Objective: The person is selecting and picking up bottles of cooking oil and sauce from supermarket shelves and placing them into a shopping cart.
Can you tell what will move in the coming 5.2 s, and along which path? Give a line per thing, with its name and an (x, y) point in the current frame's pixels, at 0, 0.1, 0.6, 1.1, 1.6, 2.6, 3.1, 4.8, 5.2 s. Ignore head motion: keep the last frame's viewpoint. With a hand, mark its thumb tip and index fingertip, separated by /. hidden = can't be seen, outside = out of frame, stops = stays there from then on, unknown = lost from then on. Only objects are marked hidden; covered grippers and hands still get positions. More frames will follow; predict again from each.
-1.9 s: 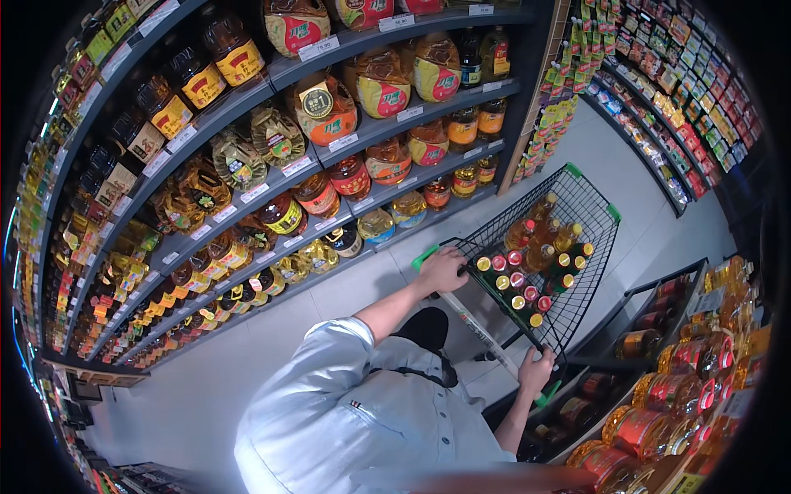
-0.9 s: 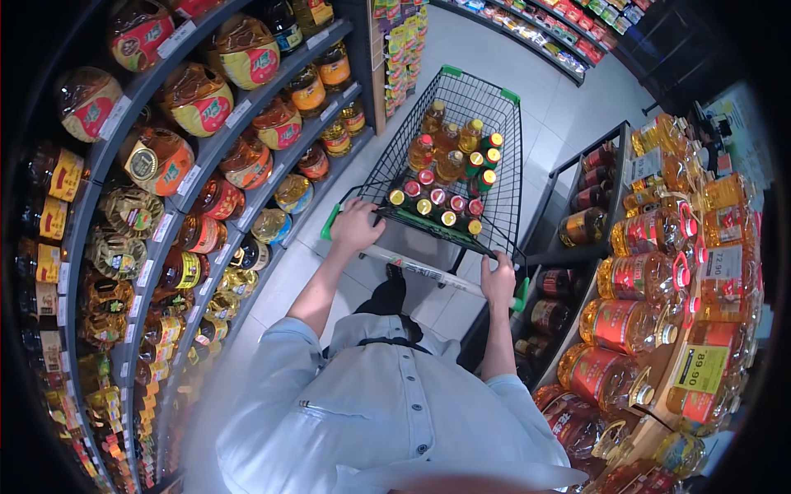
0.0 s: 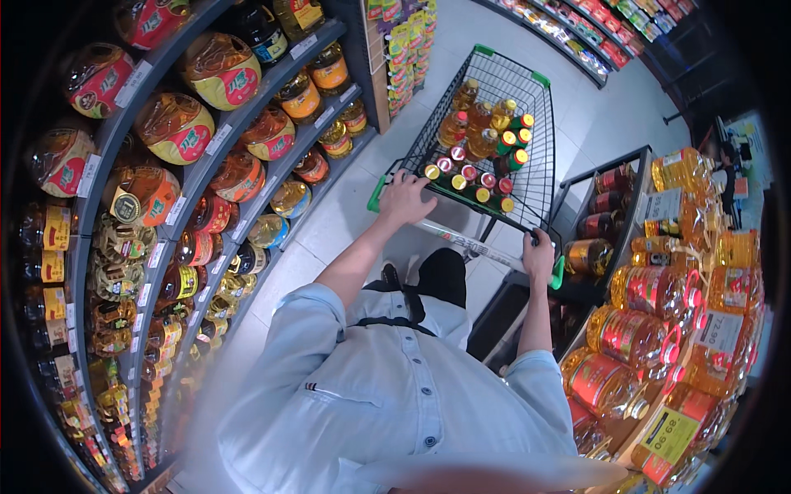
black wire shopping cart with green corners: (482, 148) (485, 140) (510, 109) (523, 88) (538, 70) (544, 41) (547, 32) (539, 45) (533, 46)
left hand: (433, 201)/(424, 180) (440, 194)/(431, 174) (465, 158)/(456, 142) (476, 124)/(470, 113) (494, 100)/(485, 91) (520, 72)/(512, 63) (526, 58)/(520, 51) (532, 72)/(522, 65) (531, 78)/(519, 60)
right hand: (529, 234)/(535, 230) (534, 227)/(539, 223) (554, 188)/(559, 187) (560, 156)/(564, 155) (571, 128)/(574, 129) (585, 94)/(588, 95) (586, 83)/(588, 82) (589, 87)/(590, 86) (587, 91)/(589, 95)

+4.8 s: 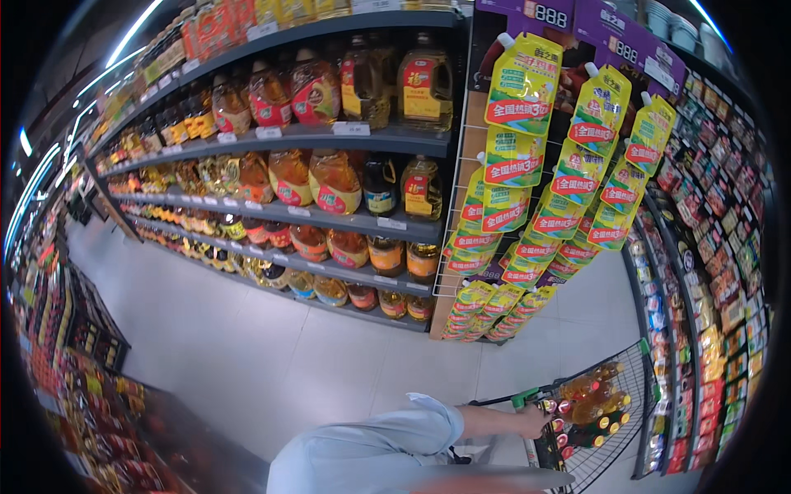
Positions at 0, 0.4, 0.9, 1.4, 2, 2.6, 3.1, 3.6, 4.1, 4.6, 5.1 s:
black wire shopping cart with green corners: (581, 417) (568, 415) (564, 417) (552, 428) (553, 437) (514, 432) (488, 432) (454, 445) (417, 449) (384, 448) (345, 428)
left hand: (534, 432)/(541, 418) (516, 437)/(537, 413) (508, 425)/(529, 405) (497, 425)/(521, 404) (480, 416)/(508, 396) (454, 418)/(486, 406) (428, 413)/(464, 405) (404, 413)/(435, 405) (369, 413)/(399, 410) (336, 411)/(369, 412) (306, 397)/(340, 394)
right hand: (561, 491)/(566, 491) (547, 493)/outside (535, 487)/(547, 488) outside outside outside outside outside outside outside (282, 480)/(285, 486)

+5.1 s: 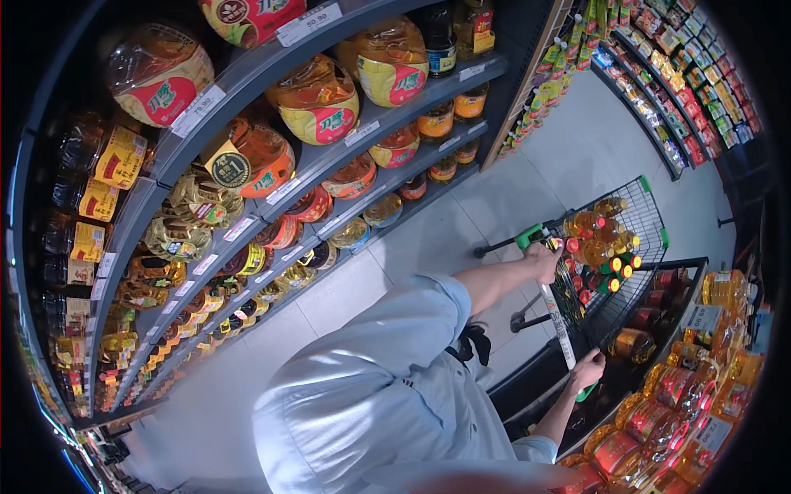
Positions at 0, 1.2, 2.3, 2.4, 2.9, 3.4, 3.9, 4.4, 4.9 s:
black wire shopping cart with green corners: (593, 259) (546, 331) (482, 351) (471, 356) (455, 362) (439, 385) (415, 404) (392, 410) (364, 405)
left hand: (546, 277)/(559, 246) (488, 324)/(490, 311) (420, 332)/(419, 326) (414, 332)/(412, 325) (398, 340)/(396, 332) (374, 355)/(371, 347) (346, 375)/(347, 366) (328, 391)/(330, 382) (315, 395)/(312, 389)
right hand: (599, 349)/(597, 354) (529, 409)/(527, 410) unknown

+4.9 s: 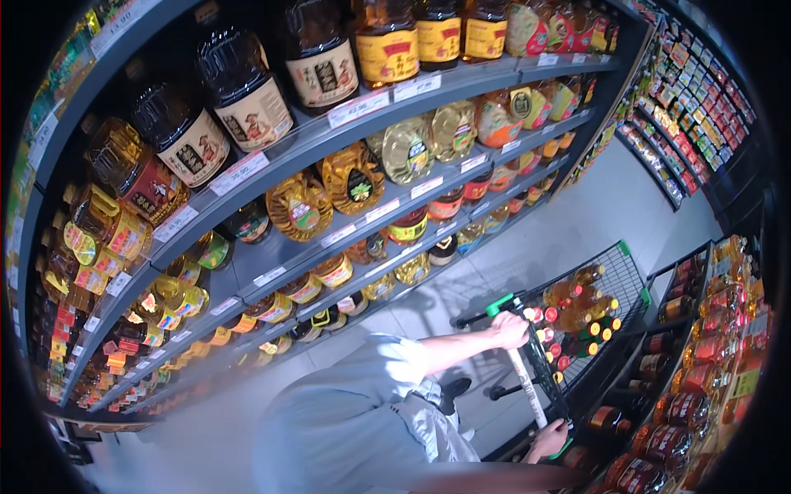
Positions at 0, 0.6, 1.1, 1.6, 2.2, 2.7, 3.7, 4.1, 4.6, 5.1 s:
black wire shopping cart with green corners: (571, 327) (558, 330) (537, 331) (518, 342) (493, 370) (481, 371) (462, 375) (469, 384) stops
left hand: (524, 335)/(514, 333) (504, 346)/(494, 345) (471, 349)/(464, 343) (432, 372)/(439, 350) (398, 413)/(400, 398) outside unknown
right hand: (563, 419)/(561, 424) (543, 433)/(542, 438) (511, 443)/(505, 448) (481, 462)/(477, 466) (458, 488)/(453, 492) outside outside stops

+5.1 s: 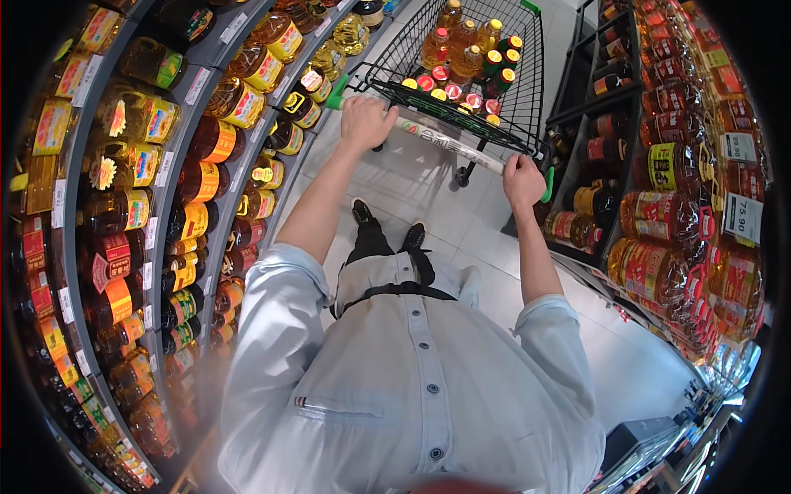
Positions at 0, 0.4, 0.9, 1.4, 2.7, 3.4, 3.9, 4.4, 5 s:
black wire shopping cart with green corners: (460, 72) (463, 84) (465, 102) (468, 122) (479, 148) (472, 125) stops
oil bottle with green label and gold cap: (449, 15) (449, 15) (449, 15) (449, 15) (449, 15) (449, 15) (433, 73) (443, 79) (456, 19)
left hand: (398, 111)/(383, 115) (405, 134)/(391, 137) (421, 184)/(403, 192) (431, 226)/(415, 229) (272, 246)/(271, 244) (282, 175)/(287, 180) (280, 196)/(284, 202) (291, 181)/(294, 187) (323, 103)/(331, 110)
right hand: (516, 154)/(517, 165) (526, 172)/(526, 183) (544, 207)/(545, 216) (554, 238)/(553, 238) (533, 275)/(559, 287) (509, 110)/(520, 111) (424, 77)/(443, 80) (437, 78)/(457, 81) (456, 10)/(482, 12)

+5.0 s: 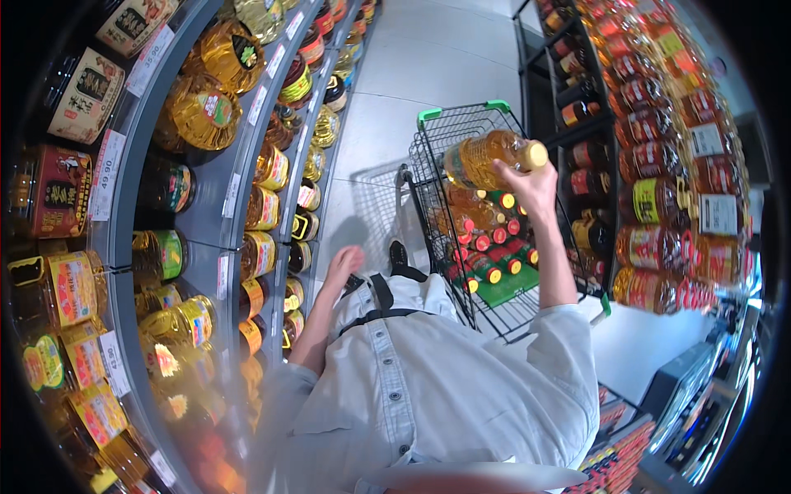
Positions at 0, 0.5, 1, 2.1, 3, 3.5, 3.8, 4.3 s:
oil bottle with green label and gold cap: (488, 161) (427, 220) (392, 217) (270, 238) (204, 188) (205, 180) (201, 188) (182, 184)
left hand: (353, 247)/(359, 248) (377, 269)/(382, 240) (358, 287)/(327, 249) (227, 259)/(254, 222) (185, 212)/(212, 194) (188, 203)/(215, 191) (191, 214)/(211, 199) (331, 271)/(335, 271)
right hand: (497, 162)/(514, 151) (485, 165)/(471, 174) (479, 162)/(426, 134) (272, 286)/(214, 275) (169, 204)/(155, 190) (163, 189)/(150, 175) (165, 197)/(152, 167) (435, 264)/(438, 260)

